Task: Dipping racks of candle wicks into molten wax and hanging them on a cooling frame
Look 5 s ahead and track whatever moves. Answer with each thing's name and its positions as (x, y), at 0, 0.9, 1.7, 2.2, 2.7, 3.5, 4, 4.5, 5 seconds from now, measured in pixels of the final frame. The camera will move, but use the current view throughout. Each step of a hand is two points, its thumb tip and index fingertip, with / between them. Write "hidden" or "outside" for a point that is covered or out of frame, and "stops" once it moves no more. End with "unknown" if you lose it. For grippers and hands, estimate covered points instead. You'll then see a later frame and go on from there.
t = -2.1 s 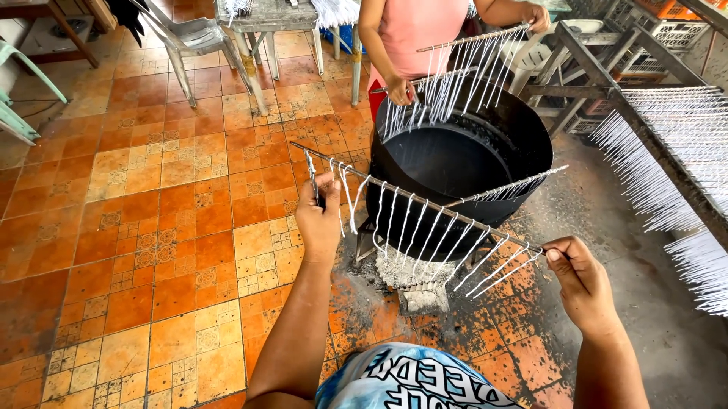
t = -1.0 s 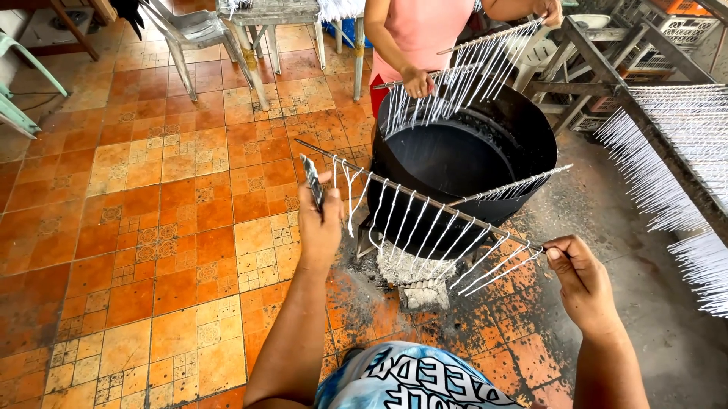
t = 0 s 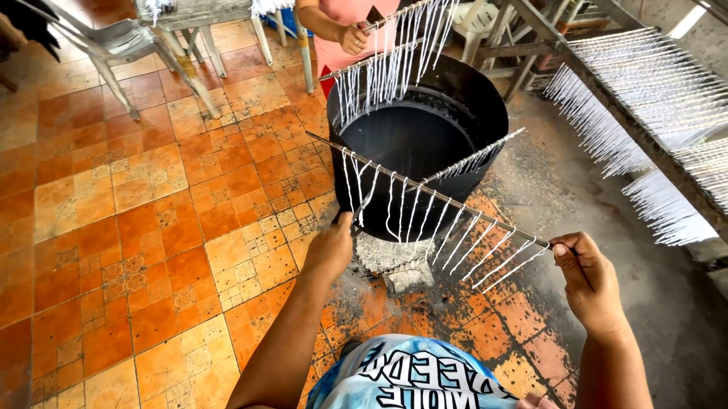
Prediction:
rod with hanging white wicks: (435, 197) (448, 203) (438, 220) (444, 218) (455, 207) (456, 196) (471, 181) (468, 179) (456, 180)
knife with black handle: (348, 218) (293, 157) (283, 177) (340, 192) (360, 220) (364, 235) (349, 265) (395, 237) (397, 249)
left hand: (343, 239)/(349, 222) (315, 158)/(326, 154) (309, 186)/(289, 165) (350, 211)/(352, 177) (351, 248)/(350, 237) (340, 258)/(350, 253) (341, 284)/(351, 265) (378, 275)/(387, 230) (379, 284)/(394, 246)
right hand: (557, 249)/(553, 251) (578, 261)/(572, 261) (577, 231)/(579, 268) (587, 231)/(585, 267) (600, 223)/(596, 261) (620, 214)/(619, 258) (643, 204)/(646, 253) (625, 202)/(624, 244) (615, 198)/(617, 244)

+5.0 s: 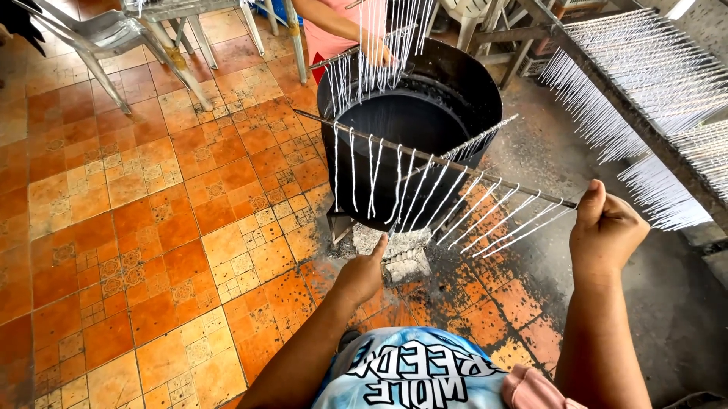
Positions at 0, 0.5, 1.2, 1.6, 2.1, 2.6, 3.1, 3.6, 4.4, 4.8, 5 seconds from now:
rod with hanging white wicks: (444, 165) (447, 171) (444, 195) (441, 200) (443, 204) (438, 201) (437, 208) (436, 235) (492, 289) (576, 319) (625, 333)
knife with black handle: (387, 236) (328, 227) (332, 159) (356, 163) (365, 167) (383, 174) (276, 159) (327, 159) (399, 191) (475, 204) (521, 207)
left hand: (368, 272)/(383, 233) (320, 268)/(328, 234) (335, 201)/(359, 164) (346, 214)/(376, 175) (349, 217)/(381, 178) (372, 219)/(398, 187) (306, 191)/(307, 176) (321, 200)/(331, 181) (390, 227)/(395, 227) (468, 242)/(473, 243) (517, 248)/(516, 249)
right hand: (601, 181)/(603, 227) (599, 189)/(601, 234) (588, 207)/(598, 247) (582, 208)/(590, 248) (582, 211)/(593, 251) (576, 210)/(584, 248) (581, 220)/(583, 258) (565, 261)/(557, 277) (619, 336)/(616, 369) outside/(714, 408) outside

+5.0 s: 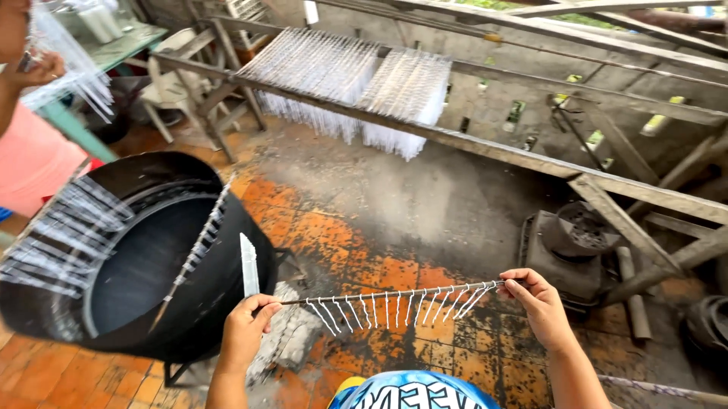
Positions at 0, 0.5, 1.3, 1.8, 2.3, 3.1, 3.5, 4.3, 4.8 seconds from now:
rod with hanging white wicks: (392, 295) (438, 209) (513, 25) (510, 31) (496, 62) outside outside outside outside
knife with black handle: (250, 273) (320, 179) outside (416, 16) (422, 60) outside outside outside outside
left hand: (277, 306)/(279, 306) (336, 205)/(342, 207) (407, 25)/(407, 26) (439, 36)/(439, 39) (438, 74)/(439, 76) outside outside outside outside
right hand: (510, 283)/(503, 277) (546, 210)/(562, 211) (620, 29)/(628, 20) (586, 23)/(582, 21) (550, 44)/(550, 42) unknown

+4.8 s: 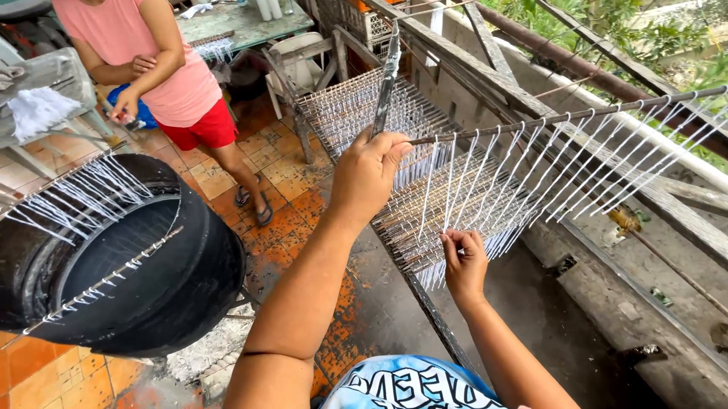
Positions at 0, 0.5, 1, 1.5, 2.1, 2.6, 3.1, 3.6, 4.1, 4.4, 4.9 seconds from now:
rod with hanging white wicks: (557, 122) (536, 126) (573, 129) (614, 179) (626, 191) (623, 193) (628, 207) (572, 241) (524, 263) (502, 263) (482, 251)
knife with black handle: (387, 85) (380, 86) (394, 95) (428, 144) (443, 154) (439, 156) (443, 170) (432, 208) (421, 245) (410, 256) (332, 289)
left hand: (408, 145)/(405, 142) (401, 143)/(399, 142) (417, 150)/(414, 147) (445, 193)/(443, 190) (460, 201)/(458, 201) (458, 203)/(454, 202) (461, 215)/(459, 214) (451, 244)/(452, 242) (437, 274)/(436, 270) (430, 288)/(421, 270) (352, 316)/(343, 305)
right hand: (444, 234)/(445, 236) (442, 238)/(444, 239) (476, 274)/(479, 277) (504, 287)/(504, 284) (461, 248)/(466, 247) (460, 253)/(463, 257) (468, 272)/(476, 269) (550, 269)/(550, 267) (507, 259)/(503, 265) (492, 260)/(491, 267) (472, 254)/(473, 260)

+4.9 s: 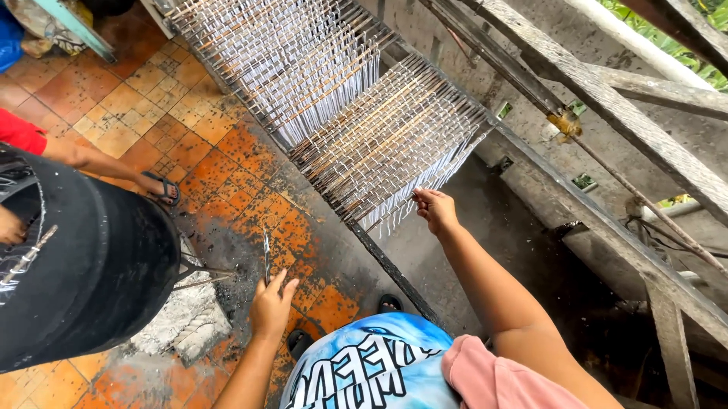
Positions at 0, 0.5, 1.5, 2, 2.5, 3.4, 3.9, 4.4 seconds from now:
knife with black handle: (267, 258) (254, 292) (259, 293) (261, 294) (244, 319) outside outside outside
left hand: (296, 282)/(285, 270) (282, 310)/(272, 303) (286, 311)/(277, 305) (288, 313)/(279, 307) (255, 344)/(236, 320) outside outside outside
right hand: (414, 187)/(415, 192) (412, 185)/(414, 189) (408, 182)/(408, 186) (412, 185)/(412, 192) (461, 174)/(457, 179) outside/(99, 408) (98, 284)/(86, 278) (44, 251)/(20, 242)

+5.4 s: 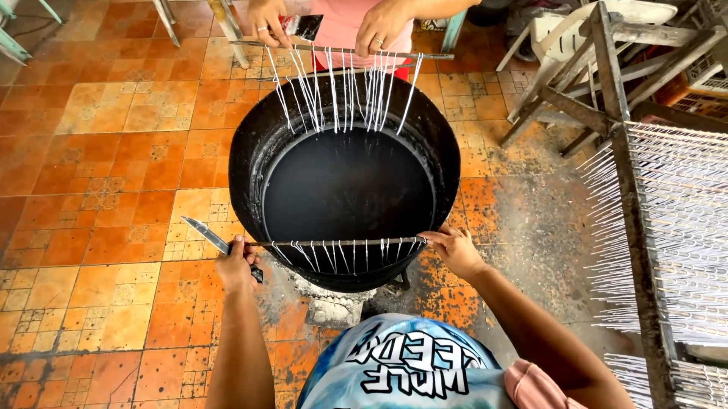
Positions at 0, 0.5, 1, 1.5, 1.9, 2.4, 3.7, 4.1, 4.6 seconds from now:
knife with black handle: (222, 247) (220, 239) (156, 144) (137, 114) (335, 206) outside outside outside outside
rod with hanging white wicks: (339, 243) (337, 232) (318, 145) (369, 119) (510, 161) (676, 324) (637, 339) (653, 329) (659, 332)
left hand: (237, 236)/(248, 240) (236, 229)/(248, 233) (186, 135)/(198, 142) (175, 107)/(177, 111) (374, 229)/(387, 210) outside outside outside outside
right hand: (429, 240)/(418, 234) (427, 224)/(420, 217) (432, 140)/(421, 130) (523, 149)/(520, 138) outside outside outside outside outside

